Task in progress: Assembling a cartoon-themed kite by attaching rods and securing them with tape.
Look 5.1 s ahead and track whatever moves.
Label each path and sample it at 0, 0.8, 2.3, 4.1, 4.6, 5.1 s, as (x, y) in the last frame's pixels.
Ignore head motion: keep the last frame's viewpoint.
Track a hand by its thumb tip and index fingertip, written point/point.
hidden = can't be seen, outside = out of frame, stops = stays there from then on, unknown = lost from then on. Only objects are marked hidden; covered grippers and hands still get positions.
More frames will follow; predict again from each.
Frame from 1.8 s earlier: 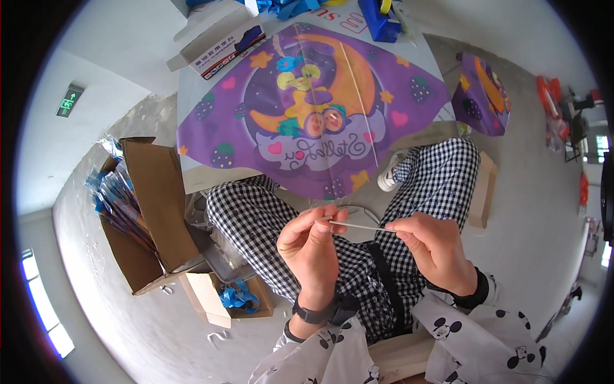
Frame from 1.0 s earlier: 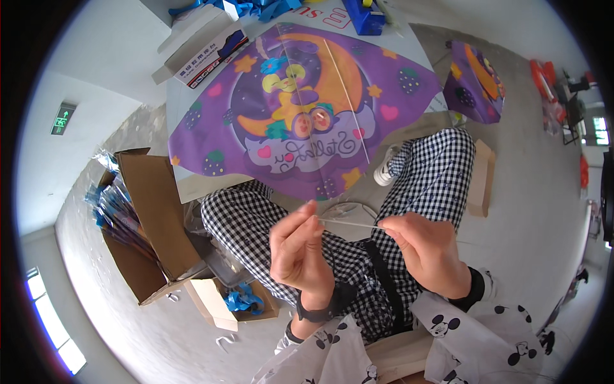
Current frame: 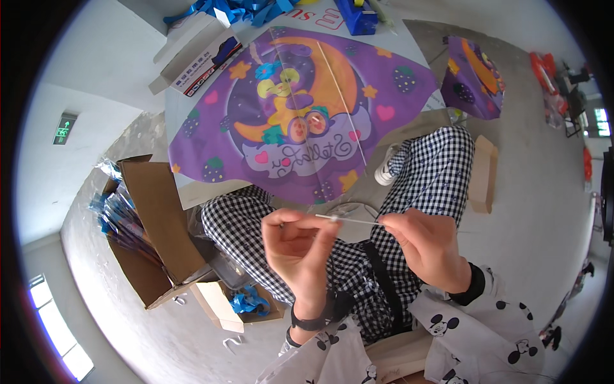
thin white rod with connector: (386, 225) (341, 85) (446, 268) (452, 266) (448, 276) (451, 270)
thin white rod: (345, 101) (342, 105) (370, 241) (387, 233) (390, 230) (396, 220)
left hand: (334, 223)/(301, 212) (313, 128)/(309, 121) (258, 233)/(255, 222) (282, 233)/(271, 210) (284, 234)/(274, 212) (282, 213)/(280, 204)
right hand: (390, 228)/(386, 220) (329, 99)/(341, 93) (412, 231)/(407, 228) (419, 231)/(412, 227) (422, 232)/(415, 228) (427, 223)/(420, 219)

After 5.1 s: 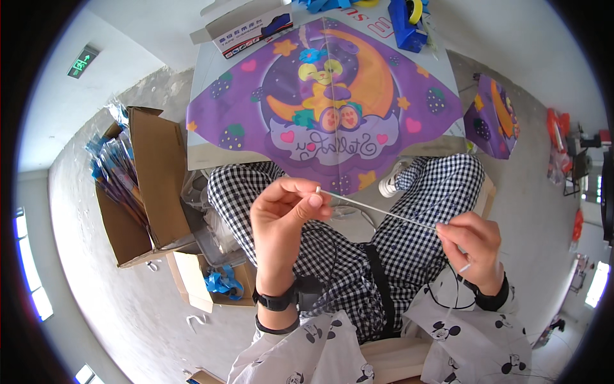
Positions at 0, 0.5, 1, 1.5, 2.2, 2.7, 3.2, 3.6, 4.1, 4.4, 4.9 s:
purple cartoon kite sheet: (329, 100) (329, 100) (329, 100) (329, 100) (329, 100) (329, 100) (333, 108) (333, 124) (345, 123) (347, 119) (347, 119)
thin white rod with connector: (460, 278) (459, 242) (422, 161) (436, 69) (417, 103) (427, 98) (414, 96) (407, 101) (417, 106) stops
thin white rod: (417, 224) (408, 173) (397, 115) (376, 56) (405, 56) stops
left hand: (315, 191)/(315, 181) (302, 153)/(307, 152) (291, 92)/(297, 89) (381, 75)/(374, 70) (372, 80)/(373, 83) (357, 66)/(361, 68) (372, 146)/(371, 112) (370, 139)/(367, 120) (378, 94)/(378, 75) stops
right hand: (443, 233)/(442, 226) (443, 185)/(441, 176) (428, 122)/(427, 113) (396, 60)/(398, 57) (390, 103)/(392, 90) (406, 90)/(411, 84) (409, 95)/(413, 94) (403, 102)/(406, 101) (414, 110)/(422, 103) (419, 106)/(424, 104) (419, 106)/(421, 105)

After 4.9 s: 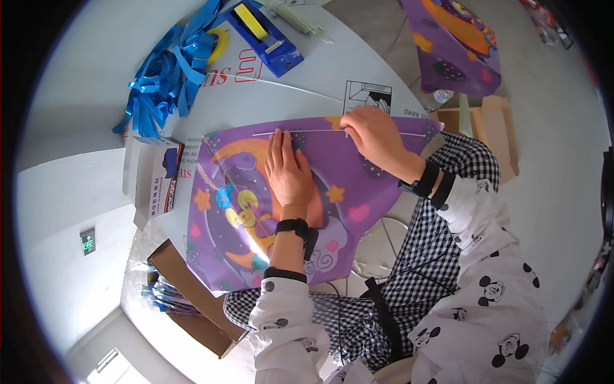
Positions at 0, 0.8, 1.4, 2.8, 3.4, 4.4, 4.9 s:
thin white rod with connector: (345, 130) (354, 124) (356, 122) (355, 127) (350, 127) (347, 127) (334, 130)
left hand: (298, 150)/(288, 132) (295, 151)/(288, 131) (291, 152)/(285, 131) (295, 152)/(289, 130) (298, 152)/(290, 130) (297, 151)/(290, 129) (291, 163)/(277, 139)
right hand: (347, 129)/(348, 127) (373, 127)/(365, 120) (364, 129)/(363, 119) (361, 132)/(363, 126) (350, 132)/(353, 125) (357, 134)/(355, 119) (362, 190)/(367, 157)

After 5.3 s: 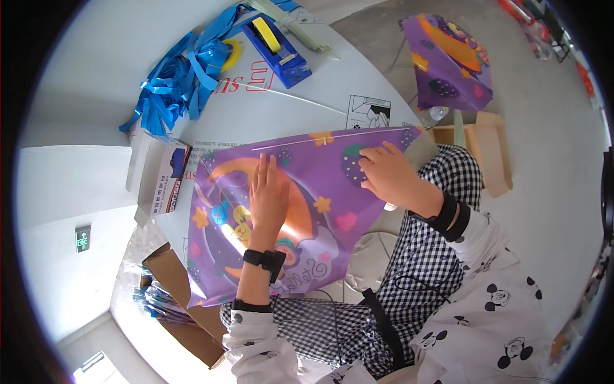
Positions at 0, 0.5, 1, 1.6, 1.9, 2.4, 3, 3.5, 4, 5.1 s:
strip of clear tape: hidden hidden hidden hidden hidden hidden hidden hidden (286, 55) (337, 142)
left hand: (285, 182)/(273, 157) (284, 177)/(274, 150) (283, 177)/(276, 150) (284, 176)/(277, 149) (284, 176)/(277, 149) (282, 177)/(277, 149) (280, 178)/(271, 148) (317, 302)/(318, 261) (266, 86)/(279, 84) (276, 61)/(295, 68)
right hand: (365, 183)/(364, 164) (363, 149)/(362, 140) (369, 136)/(369, 133) (332, 147)/(333, 141) (332, 145)/(334, 141) (331, 146)/(333, 141) (329, 147)/(328, 129) (367, 128)/(362, 100) (282, 52)/(294, 57) (395, 232)/(400, 236)

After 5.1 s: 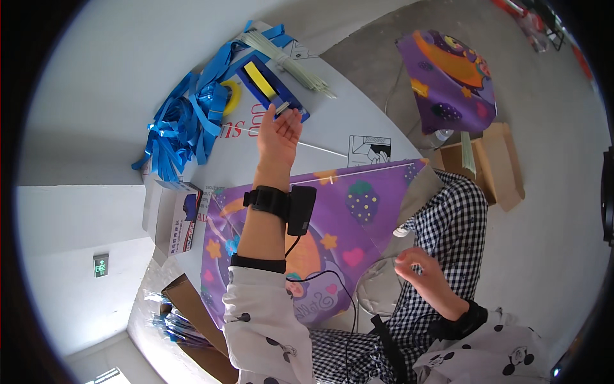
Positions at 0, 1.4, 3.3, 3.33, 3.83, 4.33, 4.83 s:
left hand: (271, 107)/(290, 111) (234, 195)/(234, 194) (254, 187)/(252, 190) stops
right hand: (397, 269)/(402, 272) (426, 177)/(425, 174) (414, 163)/(425, 155) stops

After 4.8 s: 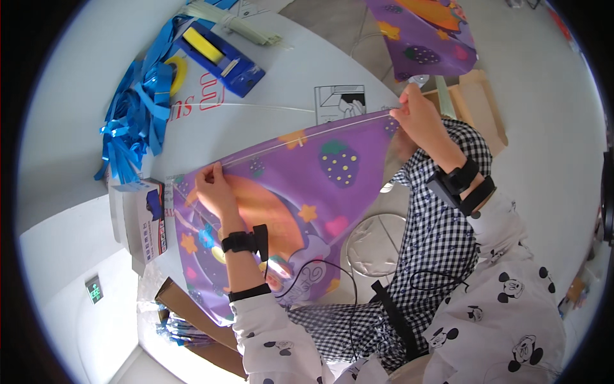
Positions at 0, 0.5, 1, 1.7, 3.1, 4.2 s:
left hand: (217, 163)/(214, 167) (218, 164)/(211, 168) (215, 164)/(201, 166) (305, 166)/(294, 137) (299, 170)/(291, 140) (282, 173)/(259, 158)
right hand: (394, 111)/(404, 100) (395, 111)/(407, 102) (396, 110)/(407, 101) (295, 134)/(288, 126) (326, 132)/(325, 131) (224, 57)/(229, 58)

